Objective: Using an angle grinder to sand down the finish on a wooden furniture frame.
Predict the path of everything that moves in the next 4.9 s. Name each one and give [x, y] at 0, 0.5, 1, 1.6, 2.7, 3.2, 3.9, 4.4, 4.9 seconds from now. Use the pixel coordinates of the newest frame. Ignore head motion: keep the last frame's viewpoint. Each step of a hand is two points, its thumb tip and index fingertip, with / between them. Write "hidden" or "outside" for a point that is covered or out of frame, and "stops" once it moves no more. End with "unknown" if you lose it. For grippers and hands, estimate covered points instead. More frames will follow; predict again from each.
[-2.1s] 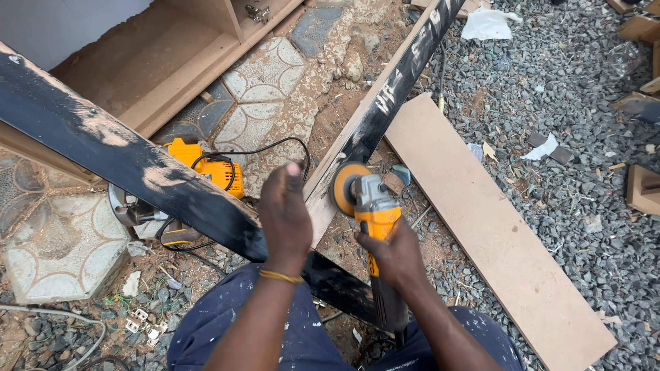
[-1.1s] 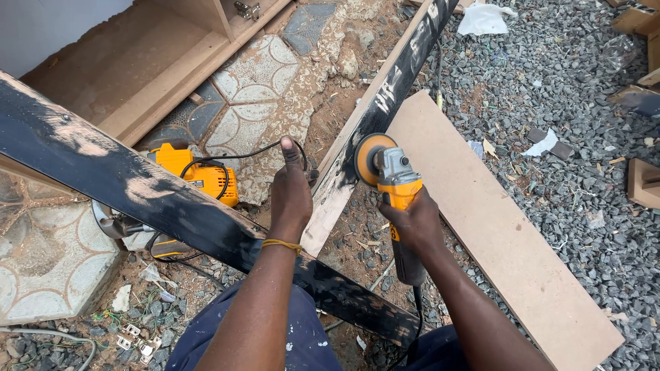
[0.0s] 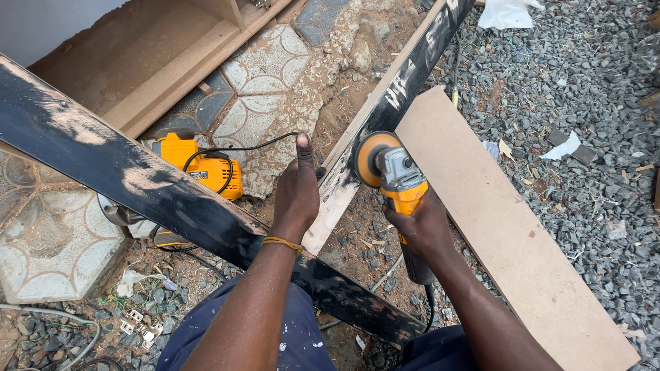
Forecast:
yellow angle grinder: [405, 194] [407, 193] [395, 204] [412, 184] [405, 179] [401, 187] [393, 193] [403, 190] [393, 205]
left hand: [299, 134]/[318, 168] [299, 135]/[317, 170] [292, 136]/[315, 169] [289, 135]/[307, 169] [300, 130]/[312, 161] [293, 132]/[313, 162] [281, 137]/[299, 163] [268, 135]/[293, 160] [266, 134]/[271, 160]
right hand: [380, 207]/[404, 187] [385, 207]/[409, 190] [374, 223]/[394, 203] [386, 197]/[412, 184] [384, 192]/[407, 178] [382, 202]/[404, 186] [372, 208]/[396, 188] [382, 204]/[405, 189] [373, 219]/[395, 198]

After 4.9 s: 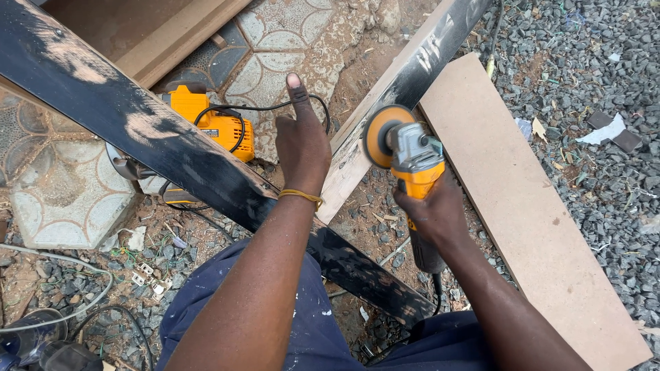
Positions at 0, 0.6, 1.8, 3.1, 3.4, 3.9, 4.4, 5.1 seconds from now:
yellow angle grinder: [419, 178] [397, 201] [402, 178] [422, 170] [397, 184] [398, 186] [430, 157] [415, 150]
left hand: [285, 84]/[289, 120] [280, 72]/[270, 84] [303, 57]/[298, 38] [363, 82]/[335, 48] [363, 79]/[336, 47] [356, 68]/[332, 36] [341, 99]/[327, 105] [306, 112]/[287, 120]
right hand: [395, 192]/[420, 171] [373, 220]/[394, 193] [379, 197]/[394, 177] [397, 183]/[421, 160] [375, 198]/[402, 170] [375, 201]/[394, 178] [404, 169]/[430, 153] [386, 149]/[409, 154]

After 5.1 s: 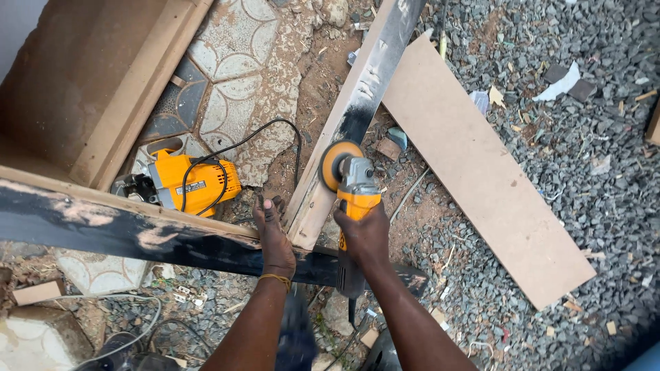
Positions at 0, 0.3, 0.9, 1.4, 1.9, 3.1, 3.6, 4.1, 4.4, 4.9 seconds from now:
yellow angle grinder: [359, 204] [345, 208] [343, 197] [345, 173] [341, 177] [340, 166] [353, 145] [340, 161] [358, 129] [344, 152]
left hand: [267, 202]/[256, 194] [291, 206]/[275, 201] [357, 205]/[338, 215] [357, 171]/[335, 191] [349, 170]/[327, 195] [349, 145]/[327, 177] [365, 130]/[338, 164] [349, 140]/[326, 181] [369, 106]/[342, 150] [355, 129]/[330, 168]
right hand: [335, 212]/[356, 204] [319, 211]/[331, 213] [323, 191]/[339, 200] [338, 173]/[343, 178] [350, 183]/[335, 190] [334, 180]/[326, 195] [343, 141]/[338, 163] [328, 165]/[324, 185] [344, 133]/[342, 154] [339, 162]/[330, 181]

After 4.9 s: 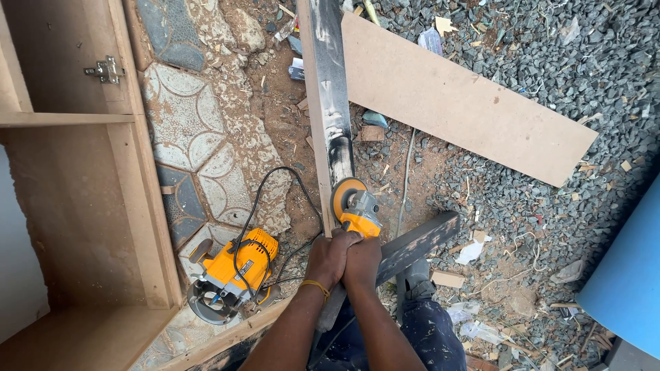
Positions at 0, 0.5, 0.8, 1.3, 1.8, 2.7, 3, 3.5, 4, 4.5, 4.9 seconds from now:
yellow angle grinder: [359, 226] [359, 213] [361, 173] [362, 242] [357, 197] [353, 177] [357, 211] [351, 180] [348, 151] [357, 185] [352, 151]
left hand: [366, 231]/[357, 247] [364, 219]/[353, 236] [365, 175]/[353, 198] [360, 248]/[359, 266] [360, 203]/[352, 221] [357, 185]/[350, 206] [358, 219]/[352, 236] [351, 186]/[347, 205] [344, 158]/[344, 178] [353, 191]/[359, 204] [350, 154]/[354, 176]
right hand: [359, 230]/[357, 239] [353, 218]/[350, 228] [356, 176]/[354, 186] [342, 246]/[348, 256] [348, 198]/[352, 207] [347, 179]/[352, 188] [349, 215]/[353, 224] [343, 184]/[346, 195] [343, 156]/[344, 167] [335, 195]/[346, 191] [339, 158]/[345, 154]

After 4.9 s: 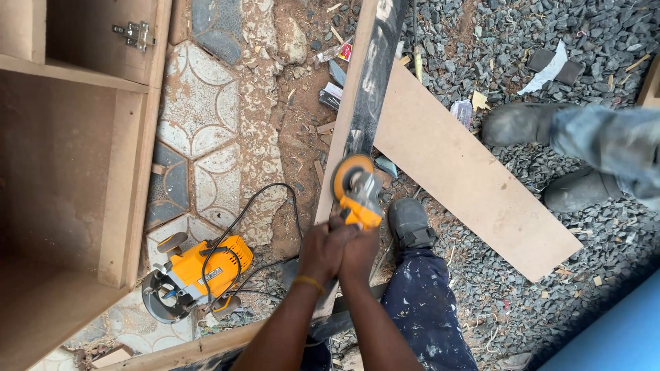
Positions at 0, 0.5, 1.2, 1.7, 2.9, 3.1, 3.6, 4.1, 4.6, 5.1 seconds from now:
yellow angle grinder: [359, 214] [361, 239] [362, 246] [362, 235] [362, 223] [366, 248] [369, 215] [378, 184] [381, 193] [374, 224]
left hand: [358, 225]/[353, 240] [358, 250]/[351, 261] [358, 257]/[353, 272] [375, 250]/[358, 258] [362, 237]/[357, 248] [355, 256]/[356, 268] [375, 226]/[363, 242] [382, 188]/[372, 211] [381, 197]/[381, 218] [378, 226]/[363, 246]
right hand: [343, 216]/[350, 210] [350, 239]/[353, 239] [340, 249]/[342, 262] [353, 235]/[354, 236] [344, 227]/[355, 227] [345, 253]/[357, 254] [345, 216]/[355, 220] [363, 191]/[373, 193] [365, 192]/[370, 192] [355, 226]/[362, 233]

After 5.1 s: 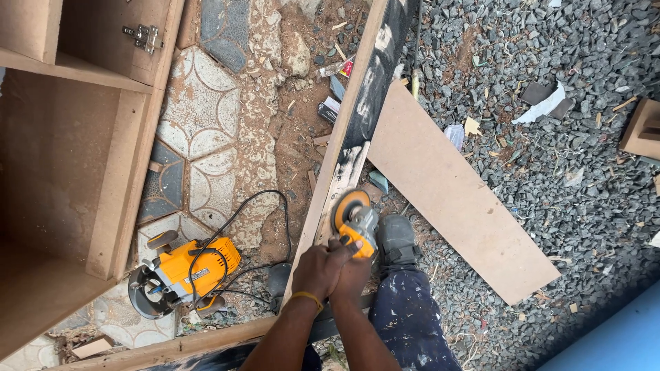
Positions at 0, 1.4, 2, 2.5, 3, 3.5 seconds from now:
yellow angle grinder: [356, 241] [350, 244] [365, 209] [361, 185] [319, 292] [331, 280]
left hand: [356, 247]/[342, 263] [352, 250]/[353, 266] [374, 208]/[381, 220] [384, 188]/[395, 196] [352, 285]/[369, 271] [335, 300]/[355, 274]
right hand: [339, 241]/[346, 247] [332, 244]/[346, 244] [347, 213]/[367, 204] [352, 196]/[377, 182] [329, 302]/[335, 273] [334, 289]/[350, 270]

